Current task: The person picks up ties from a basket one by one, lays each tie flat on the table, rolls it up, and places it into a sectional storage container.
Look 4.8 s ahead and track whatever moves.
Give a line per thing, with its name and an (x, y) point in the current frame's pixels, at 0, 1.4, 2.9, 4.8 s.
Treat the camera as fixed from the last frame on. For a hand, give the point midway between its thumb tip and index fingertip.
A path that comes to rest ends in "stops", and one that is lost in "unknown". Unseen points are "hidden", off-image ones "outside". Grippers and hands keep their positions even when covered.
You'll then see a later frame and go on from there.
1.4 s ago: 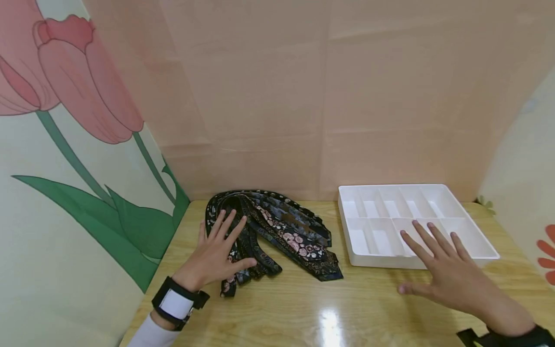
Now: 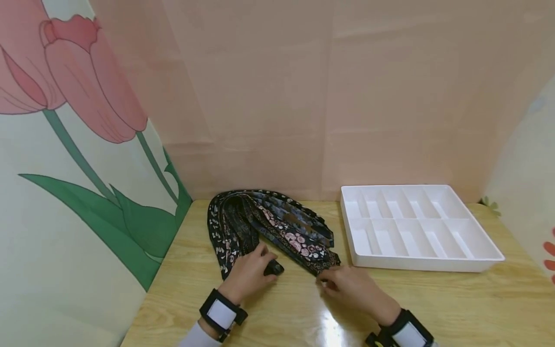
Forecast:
dark necktie with purple and green pattern: (274, 241) (275, 241) (282, 249) (361, 286)
left hand: (292, 267) (295, 299) (287, 296) (224, 271)
right hand: (334, 285) (337, 268) (329, 291) (527, 288)

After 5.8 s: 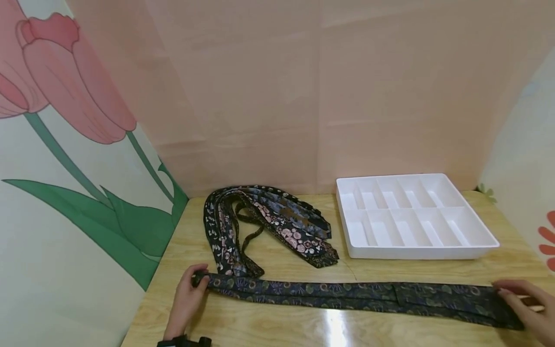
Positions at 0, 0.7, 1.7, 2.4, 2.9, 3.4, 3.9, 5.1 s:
dark necktie with purple and green pattern: (360, 296) (358, 296) (370, 297) (373, 296) (371, 296) (375, 296) (376, 297) (381, 298)
left hand: (221, 270) (220, 278) (217, 287) (229, 281) (232, 285) (243, 281) (251, 287) (260, 299)
right hand: (504, 288) (502, 301) (302, 309) (256, 305) (256, 304) (257, 304) (260, 303) (259, 296)

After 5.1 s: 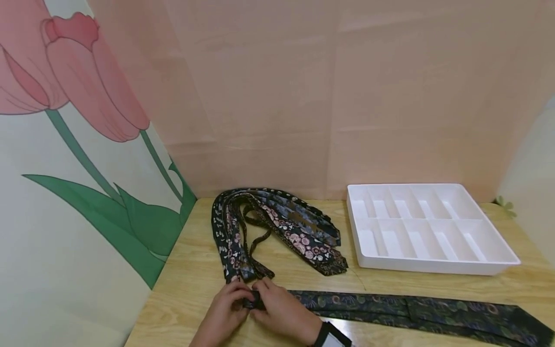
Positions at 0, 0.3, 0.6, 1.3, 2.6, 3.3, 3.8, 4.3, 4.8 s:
dark necktie with purple and green pattern: (392, 310) (393, 311) (393, 311) (391, 312) (388, 314) (384, 315) (382, 315) stops
left hand: (266, 304) (268, 304) (273, 305) (278, 307) (290, 310) (295, 312) (296, 309) (300, 308) (303, 308)
right hand: (266, 301) (269, 303) (273, 302) (277, 307) (290, 310) (292, 312) (298, 305) (301, 306) (303, 305)

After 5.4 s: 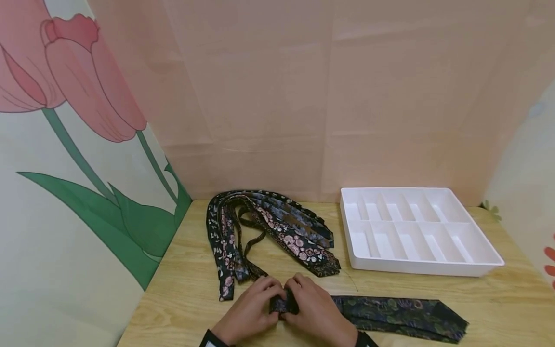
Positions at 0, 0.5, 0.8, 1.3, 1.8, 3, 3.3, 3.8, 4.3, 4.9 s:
dark necktie with purple and green pattern: (364, 312) (362, 312) (360, 312) (358, 312) (357, 311) (300, 307) (301, 308) (305, 308) (307, 309) (311, 309)
left hand: (298, 307) (301, 309) (303, 309) (307, 309) (310, 309) (311, 309) (314, 309) (315, 308) (318, 310) (323, 309)
right hand: (297, 305) (300, 307) (301, 307) (305, 307) (309, 307) (313, 307) (313, 307) (318, 310) stops

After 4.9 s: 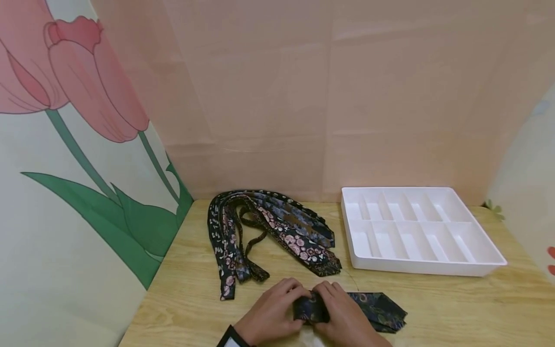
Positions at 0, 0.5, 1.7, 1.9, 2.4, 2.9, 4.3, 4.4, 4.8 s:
left hand: (323, 309) (324, 308) (329, 309) (329, 309) (333, 310) (335, 311) (336, 303) (331, 294) (340, 303)
right hand: (322, 310) (323, 308) (330, 309) (332, 309) (332, 309) (337, 312) stops

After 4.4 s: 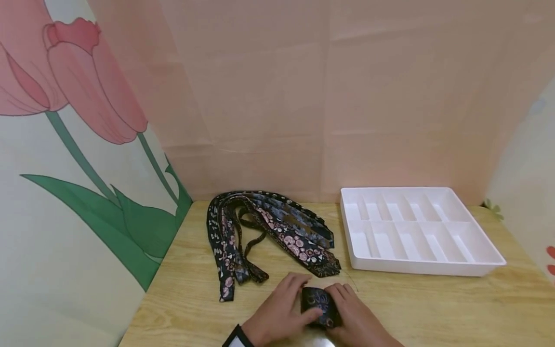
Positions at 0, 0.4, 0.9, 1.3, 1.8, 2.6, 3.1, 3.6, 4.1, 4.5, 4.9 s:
dark necktie with purple and green pattern: (318, 306) (321, 309) (327, 310) (330, 304) (353, 279) (418, 230) (414, 235) stops
left hand: (331, 294) (339, 304) (342, 313) (341, 301) (336, 261) (368, 237) stops
right hand: (337, 312) (336, 315) (338, 307) (344, 308) (363, 276) (435, 231) (427, 237) (429, 238) (428, 238) (429, 241) (428, 243)

